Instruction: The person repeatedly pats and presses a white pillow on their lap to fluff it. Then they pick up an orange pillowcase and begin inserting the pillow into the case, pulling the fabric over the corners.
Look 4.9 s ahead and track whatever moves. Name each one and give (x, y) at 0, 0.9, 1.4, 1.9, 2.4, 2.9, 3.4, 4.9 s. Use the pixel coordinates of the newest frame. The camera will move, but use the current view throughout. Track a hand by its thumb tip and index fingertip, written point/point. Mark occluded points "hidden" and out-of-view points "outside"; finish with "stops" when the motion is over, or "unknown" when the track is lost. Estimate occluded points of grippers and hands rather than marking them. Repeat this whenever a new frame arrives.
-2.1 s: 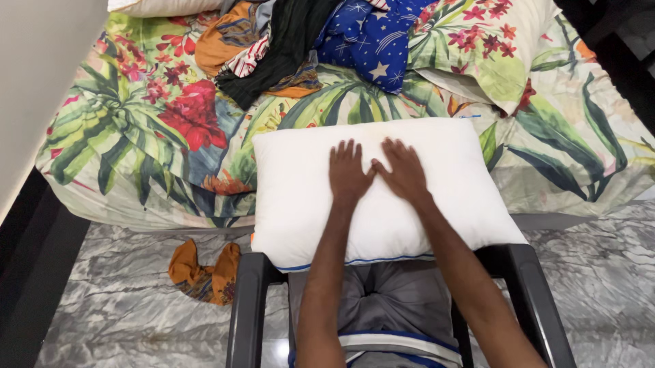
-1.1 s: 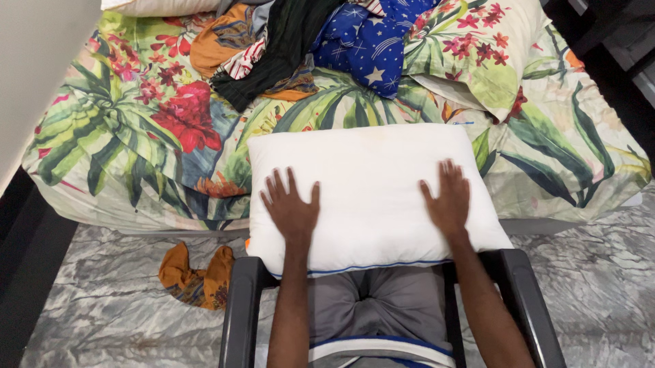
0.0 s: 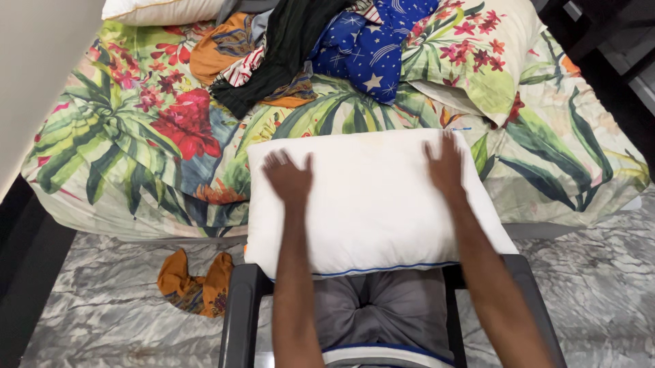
left hand: (311, 155)/(282, 148) (343, 152)/(322, 138) (310, 175)/(288, 162) (364, 198)/(346, 175) (349, 184)/(320, 165) (331, 173)/(307, 157) (368, 169)/(353, 152) (367, 203)/(344, 178)
right hand: (424, 144)/(443, 130) (393, 152)/(405, 132) (439, 163)/(455, 149) (366, 202)/(377, 174) (435, 174)/(454, 156) (411, 170)/(427, 149) (364, 171)/(370, 150) (367, 203)/(381, 176)

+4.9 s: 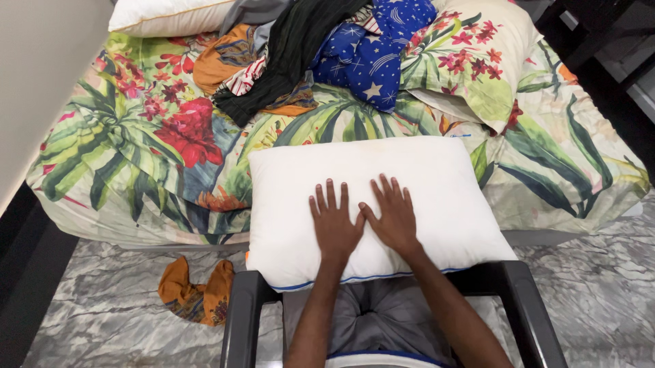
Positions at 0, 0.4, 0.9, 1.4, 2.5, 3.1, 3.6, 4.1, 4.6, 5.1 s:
left hand: (364, 208)/(341, 183) (308, 211)/(279, 194) (364, 176)/(349, 157) (298, 161)/(270, 160) (366, 182)/(346, 161) (360, 199)/(335, 178) (323, 192)/(300, 179) (318, 172)/(295, 158) (356, 161)/(340, 148) (313, 155)/(288, 147)
right hand: (364, 207)/(377, 181) (450, 194)/(472, 184) (371, 181)/(383, 158) (434, 146)/(456, 134) (365, 189)/(373, 168) (376, 212)/(386, 184) (447, 189)/(469, 176) (406, 176)/(422, 156) (359, 165)/(367, 146) (433, 143)/(451, 136)

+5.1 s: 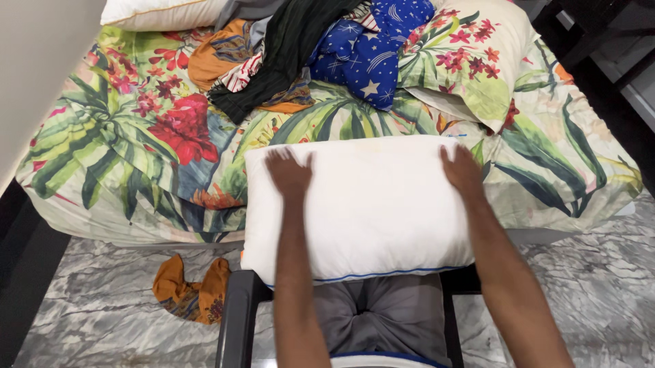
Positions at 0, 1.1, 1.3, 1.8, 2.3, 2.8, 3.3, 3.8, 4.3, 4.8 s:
white pillow with blue piping: (364, 209) (369, 209) (372, 184) (385, 167) (384, 164) (373, 156) (380, 172) (386, 147) (365, 205) (365, 207)
left hand: (313, 155)/(287, 146) (279, 169)/(265, 183) (265, 146)/(262, 147) (252, 140)/(205, 140) (384, 143)/(361, 124) (288, 134)/(256, 125) (333, 175)/(310, 145) (340, 148)/(319, 150) (371, 153)/(355, 134) (327, 174)/(302, 155)
right hand: (434, 144)/(452, 138) (459, 155)/(464, 160) (483, 137)/(482, 136) (535, 128)/(553, 116) (383, 145)/(395, 122) (496, 125)/(512, 112) (456, 167)/(463, 127) (476, 144)/(485, 141) (377, 163)/(376, 146) (424, 176)/(447, 158)

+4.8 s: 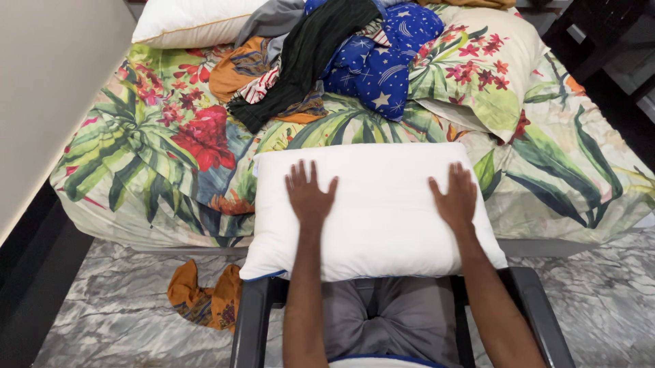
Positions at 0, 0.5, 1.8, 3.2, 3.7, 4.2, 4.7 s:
left hand: (336, 179)/(312, 161) (368, 164)/(353, 146) (297, 202)/(265, 194) (344, 171)/(320, 157) (366, 157)/(345, 144) (307, 170)/(286, 162) (380, 181)/(372, 155)
right hand: (430, 182)/(452, 165) (363, 169)/(369, 152) (464, 201)/(482, 195) (406, 170)/(418, 157) (402, 158)/(410, 136) (438, 163)/(448, 160) (372, 169)/(377, 152)

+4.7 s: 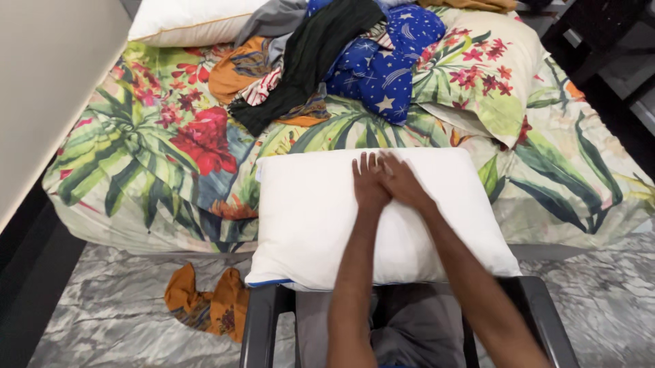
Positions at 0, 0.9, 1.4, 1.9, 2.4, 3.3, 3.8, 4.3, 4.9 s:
left hand: (386, 182)/(378, 156) (379, 183)/(367, 163) (301, 184)/(271, 180) (341, 210)/(316, 190) (371, 186)/(346, 165) (377, 168)/(363, 153) (304, 171)/(278, 162) (374, 170)/(359, 154) (376, 178)/(358, 157)
right hand: (379, 171)/(383, 153) (370, 182)/(373, 166) (466, 176)/(484, 171) (406, 212)/(426, 186) (411, 198)/(430, 175) (388, 171)/(395, 154) (456, 163)/(468, 161) (392, 168)/(400, 152) (380, 176)/(387, 157)

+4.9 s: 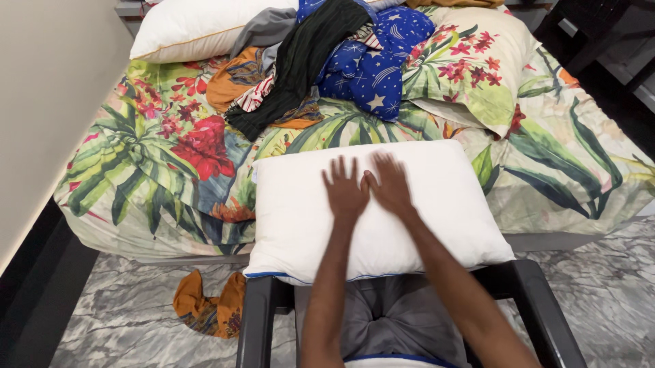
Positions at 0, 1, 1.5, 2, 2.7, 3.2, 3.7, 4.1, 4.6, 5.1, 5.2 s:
left hand: (365, 176)/(348, 157) (344, 205)/(324, 185) (369, 182)/(341, 161) (341, 181)/(317, 168) (338, 171)/(318, 157) (378, 185)/(370, 164) (291, 191)/(264, 182) (367, 208)/(350, 184) (339, 205)/(307, 187) (352, 238)/(329, 212) (344, 238)/(318, 214)
right hand: (370, 175)/(376, 156) (374, 205)/(385, 181) (420, 193)/(431, 175) (422, 177)/(439, 163) (408, 161)/(417, 156) (367, 182)/(367, 165) (441, 177)/(461, 161) (365, 212)/(375, 185) (438, 199)/(460, 180) (379, 268)/(402, 212) (398, 265)/(428, 212)

